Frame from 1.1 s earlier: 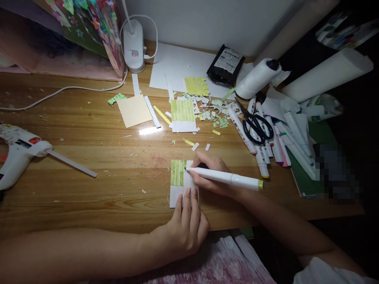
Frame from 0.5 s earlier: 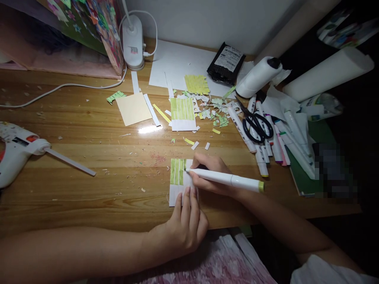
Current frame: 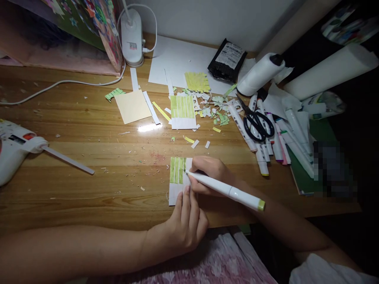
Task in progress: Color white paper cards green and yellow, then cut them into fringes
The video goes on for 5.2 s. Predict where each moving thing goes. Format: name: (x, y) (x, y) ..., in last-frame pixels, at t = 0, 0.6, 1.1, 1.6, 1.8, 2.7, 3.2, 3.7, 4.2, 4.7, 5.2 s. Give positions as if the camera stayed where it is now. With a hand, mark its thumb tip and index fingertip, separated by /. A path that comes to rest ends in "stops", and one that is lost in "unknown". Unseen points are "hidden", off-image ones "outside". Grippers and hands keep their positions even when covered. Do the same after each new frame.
white marker with yellow-green end: (226, 189) (228, 193) (229, 198) (231, 201) (232, 200) (231, 194) (228, 191) (227, 183) (228, 164) (224, 163) (223, 162)
left hand: (203, 223)/(198, 209) (202, 222)/(199, 210) (202, 223)/(198, 212) (203, 223)/(198, 213) (203, 222)/(198, 212) (202, 223)/(199, 207) (203, 223)/(199, 207) (201, 222)/(197, 207) (198, 217)/(198, 198) stops
right hand: (193, 176)/(197, 178) (194, 182)/(200, 184) (194, 186)/(202, 189) (194, 187)/(205, 189) (195, 186)/(205, 189) (196, 180)/(204, 183) (195, 174)/(201, 178) (194, 166)/(198, 169) (196, 166)/(195, 163) stops

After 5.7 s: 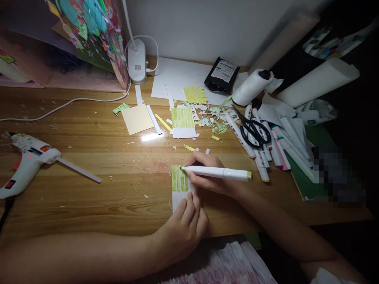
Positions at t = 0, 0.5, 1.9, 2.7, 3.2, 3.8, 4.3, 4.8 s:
white marker with yellow-green end: (217, 172) (216, 181) (222, 186) (225, 190) (214, 175) (212, 180) (213, 182) (225, 171)
right hand: (189, 173)/(190, 171) (190, 184)/(190, 184) (194, 188)/(194, 189) (194, 189)/(197, 189) (184, 173)/(185, 171) (185, 182)/(185, 182) (184, 177)/(184, 177) (196, 168)/(194, 162)

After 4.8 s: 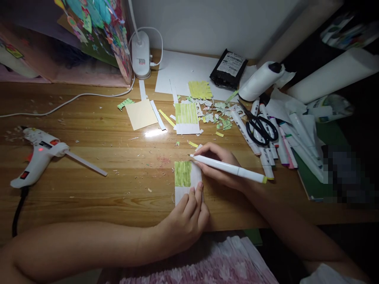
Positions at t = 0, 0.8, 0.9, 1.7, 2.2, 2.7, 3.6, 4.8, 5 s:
white marker with yellow-green end: (229, 168) (225, 163) (225, 162) (228, 179) (228, 180) (229, 178) (230, 184) (237, 187) (243, 189)
right hand: (199, 164)/(197, 158) (198, 166)/(198, 163) (198, 165)/(198, 162) (201, 184)/(202, 182) (200, 184)/(200, 183) (200, 181)/(201, 180) (201, 188)/(202, 186) (206, 188)/(208, 188) (211, 185)/(215, 189)

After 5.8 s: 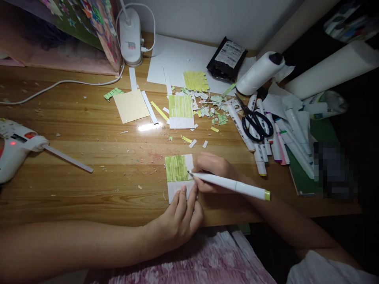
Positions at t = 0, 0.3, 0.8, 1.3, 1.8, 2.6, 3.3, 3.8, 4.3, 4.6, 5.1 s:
white marker with yellow-green end: (229, 185) (230, 180) (229, 183) (230, 182) (234, 179) (235, 179) (226, 171) (221, 161) (220, 158) (219, 159) (222, 162)
right hand: (198, 176)/(199, 179) (198, 175)/(199, 176) (198, 181)/(199, 182) (199, 181)/(200, 183) (203, 178)/(203, 179) (204, 175)/(207, 179) (195, 171)/(194, 170) (192, 163)/(194, 161) (189, 160)/(193, 158) (189, 160)/(193, 159) (194, 165)/(194, 163)

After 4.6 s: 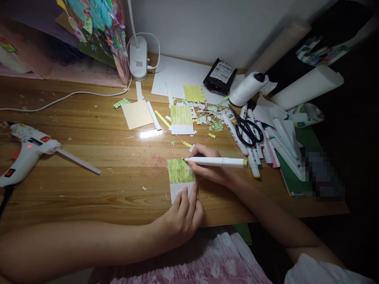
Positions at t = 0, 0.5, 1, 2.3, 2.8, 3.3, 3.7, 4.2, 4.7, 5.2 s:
white marker with yellow-green end: (216, 161) (219, 164) (221, 172) (220, 163) (223, 161) (224, 162) (226, 171) (226, 175) (227, 171) (228, 171)
right hand: (189, 163)/(193, 162) (195, 168)/(194, 165) (196, 173)/(195, 172) (197, 162)/(196, 161) (200, 164)/(200, 163) (201, 164)/(201, 163) (201, 172)/(202, 172) (202, 173)/(202, 175) (203, 170)/(205, 171) (203, 170)/(207, 171)

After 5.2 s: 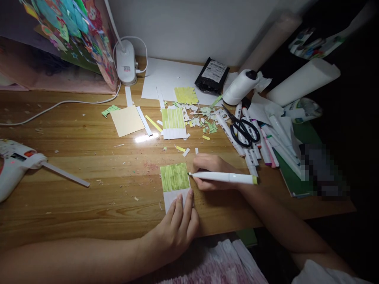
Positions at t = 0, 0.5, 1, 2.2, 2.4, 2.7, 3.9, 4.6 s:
white marker with yellow-green end: (223, 177) (225, 182) (225, 183) (215, 196) (209, 198) (209, 199) (199, 197) (205, 195)
right hand: (198, 176)/(202, 177) (199, 182)/(202, 184) (199, 181)/(202, 182) (185, 193)/(184, 193) (180, 196)/(180, 195) (181, 195)/(181, 196) (170, 195)/(170, 196) (177, 193)/(176, 196)

